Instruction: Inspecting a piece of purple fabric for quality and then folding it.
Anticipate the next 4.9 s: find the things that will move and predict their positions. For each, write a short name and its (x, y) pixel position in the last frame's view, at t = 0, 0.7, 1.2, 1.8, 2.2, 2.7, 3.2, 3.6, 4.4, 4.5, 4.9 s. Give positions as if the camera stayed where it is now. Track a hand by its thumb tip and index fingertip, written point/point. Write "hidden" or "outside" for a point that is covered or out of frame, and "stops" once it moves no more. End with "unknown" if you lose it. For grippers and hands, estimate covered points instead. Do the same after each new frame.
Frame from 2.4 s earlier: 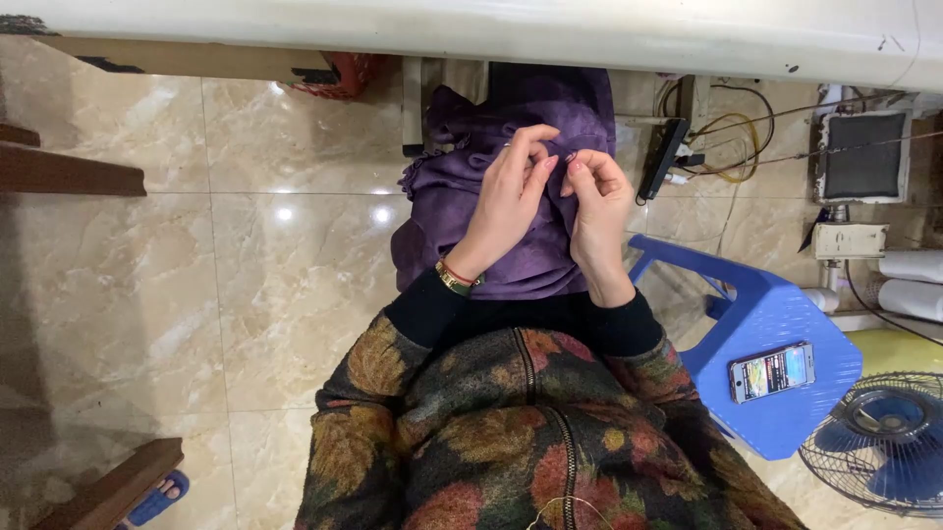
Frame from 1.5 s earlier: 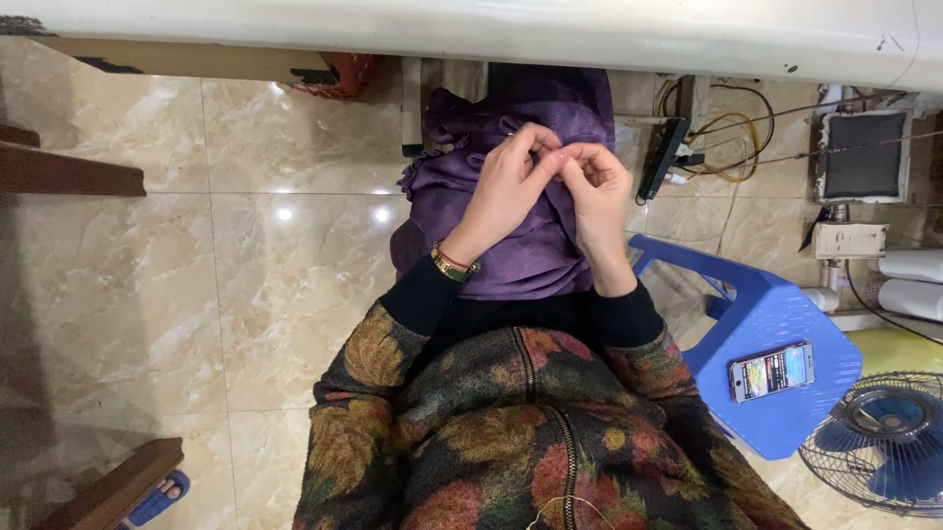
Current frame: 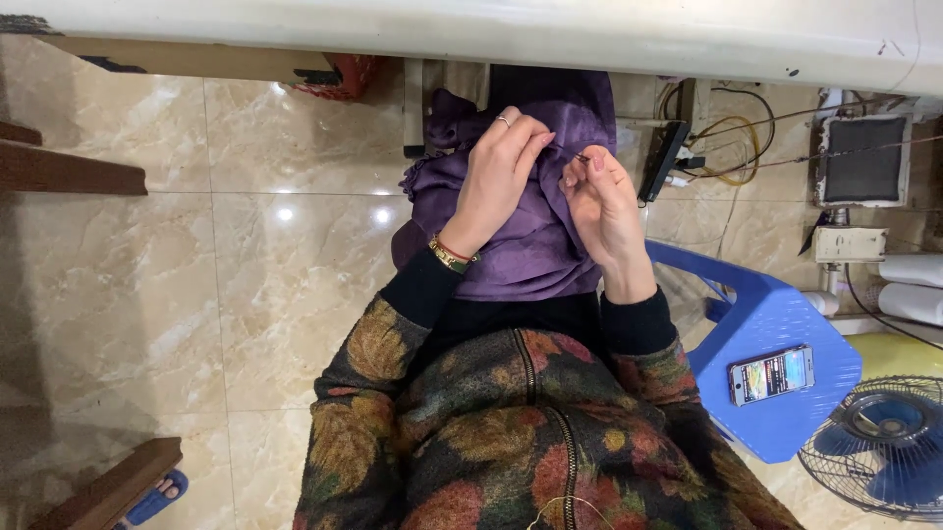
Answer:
left hand: (548, 135)/(547, 141) (563, 153)/(563, 158) (566, 152)/(556, 157) (555, 156)/(551, 163) (557, 153)/(545, 162) (550, 151)/(543, 156) (546, 151)/(539, 154) (539, 170)/(534, 171) (544, 182)/(550, 179) (539, 180)/(547, 176) (531, 184)/(549, 181)
right hand: (591, 160)/(585, 164) (594, 153)/(588, 167) (580, 163)/(575, 173) (593, 149)/(592, 156) (580, 160)/(583, 165) (583, 154)/(601, 156) (562, 156)/(580, 152) (557, 168)/(562, 172) (559, 176)/(559, 175) (554, 177)/(556, 173) (570, 170)/(563, 178)

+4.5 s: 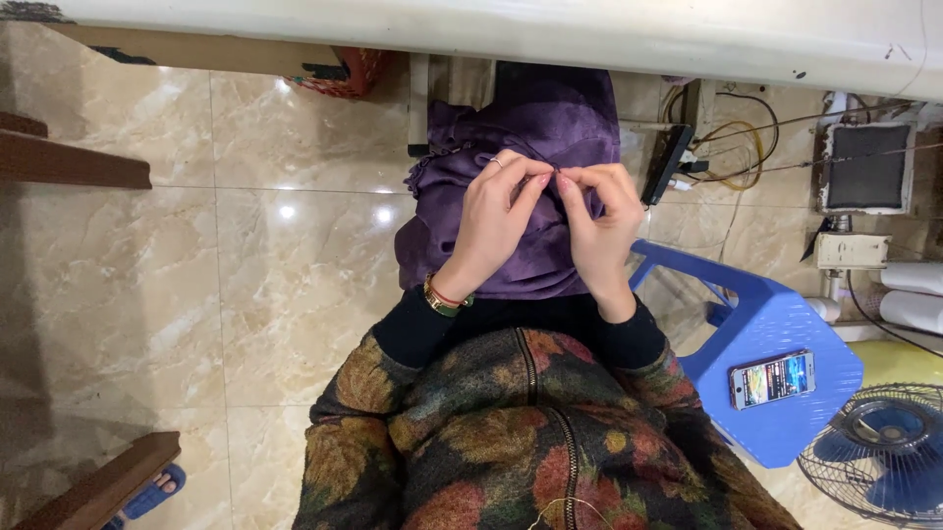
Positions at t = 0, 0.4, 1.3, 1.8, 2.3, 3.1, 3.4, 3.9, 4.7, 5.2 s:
left hand: (544, 177)/(552, 174) (536, 182)/(554, 178) (537, 172)/(544, 176) (542, 171)/(552, 176) (560, 167)/(570, 163) (548, 170)/(554, 163) (546, 168)/(552, 165) (545, 168)/(556, 163) stops
right hand: (560, 175)/(561, 171) (576, 168)/(568, 177) (570, 169)/(560, 179) (573, 166)/(562, 178) (583, 155)/(573, 170) (563, 171)/(558, 167) (558, 176)/(555, 170) (560, 168)/(560, 163) (556, 168)/(555, 162) (573, 159)/(569, 157)

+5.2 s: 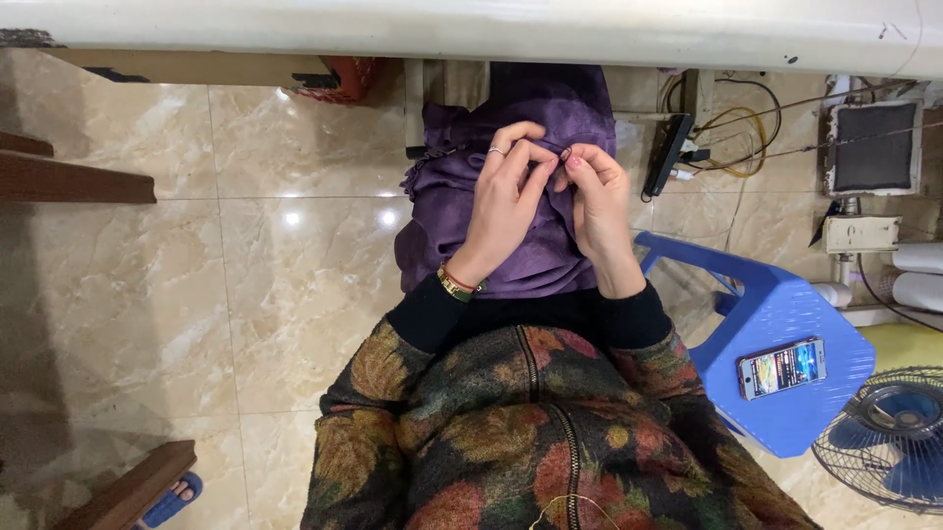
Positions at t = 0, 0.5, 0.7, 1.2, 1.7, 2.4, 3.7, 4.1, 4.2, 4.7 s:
left hand: (549, 165)/(554, 162) (554, 161)/(558, 163) (555, 164)/(559, 166) (548, 159)/(550, 162) (553, 160)/(558, 160) (557, 162)/(565, 166) (553, 156)/(537, 174) (535, 171)/(529, 180) (539, 183)/(535, 192) (530, 178)/(544, 179)
right hand: (567, 155)/(563, 154) (569, 154)/(563, 154) (569, 156)/(562, 156) (556, 158)/(560, 154) (571, 159)/(566, 158) (592, 155)/(582, 166) (544, 180)/(552, 190) (574, 163)/(571, 170) (571, 164)/(572, 171) (566, 170)/(576, 181)

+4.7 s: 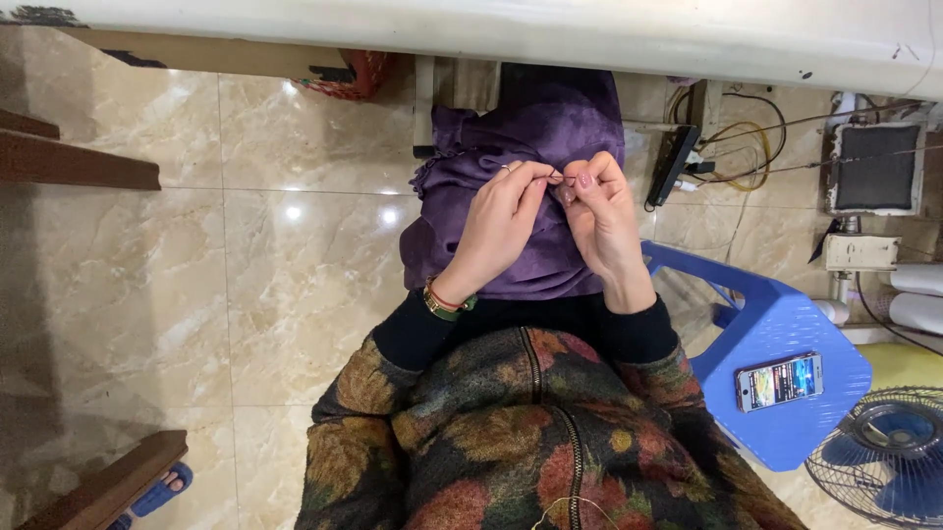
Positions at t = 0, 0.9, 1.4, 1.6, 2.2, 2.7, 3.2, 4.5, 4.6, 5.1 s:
left hand: (543, 179)/(557, 180) (538, 195)/(551, 202) (547, 207)/(558, 204) (553, 201)/(568, 200) (541, 184)/(555, 189) (534, 192)/(544, 195) (535, 184)/(546, 184) (546, 187)/(552, 182) (547, 185)/(552, 180) (548, 178)/(551, 174)
right hand: (578, 173)/(587, 184) (568, 188)/(582, 195) (576, 190)/(587, 186) (585, 188)/(595, 184) (573, 180)/(586, 178) (565, 186)/(576, 185) (565, 186)/(577, 185) (567, 181)/(577, 176) (568, 184)/(574, 173) (570, 202)/(568, 185)

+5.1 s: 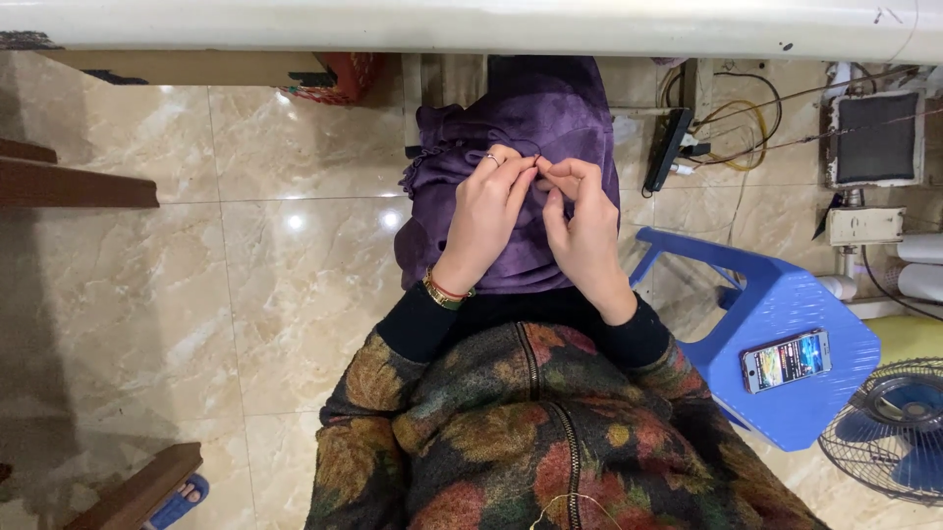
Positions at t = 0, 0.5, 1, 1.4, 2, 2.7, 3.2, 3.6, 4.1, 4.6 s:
left hand: (532, 168)/(535, 164) (530, 171)/(533, 169) (532, 170)/(541, 167) (539, 175)/(544, 170) (542, 180)/(548, 170) (545, 166)/(553, 165) (538, 164)/(549, 151) (548, 161)/(562, 145) (544, 159)/(551, 158) (546, 153)/(539, 164)
right hand: (556, 192)/(553, 175) (557, 183)/(565, 165) (552, 172)/(550, 165) (548, 169)/(549, 166) (548, 171)/(549, 168) (558, 162)/(556, 165) (561, 162)/(560, 159) (569, 163)/(571, 162) (571, 173)/(570, 180) (546, 187)/(554, 193)

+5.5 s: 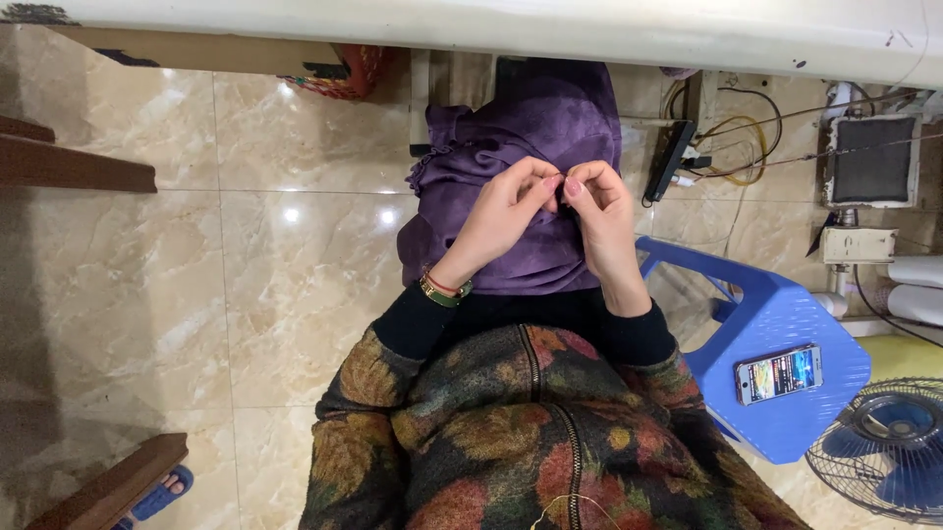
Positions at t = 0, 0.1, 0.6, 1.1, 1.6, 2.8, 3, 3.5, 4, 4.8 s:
left hand: (552, 182)/(561, 180) (550, 177)/(557, 182) (547, 189)/(550, 195) (547, 181)/(551, 183) (548, 181)/(553, 176) (544, 174)/(548, 168) (544, 173)/(549, 169) (544, 169)/(549, 163) (546, 174)/(555, 169) (561, 159)/(570, 159)
right hand: (568, 179)/(571, 185) (570, 178)/(573, 185) (586, 175)/(586, 178) (562, 178)/(582, 182) (555, 183)/(564, 198) (558, 170)/(558, 166) (556, 170)/(558, 166) (559, 172)/(558, 167) (559, 171)/(557, 168) (579, 166)/(578, 164)

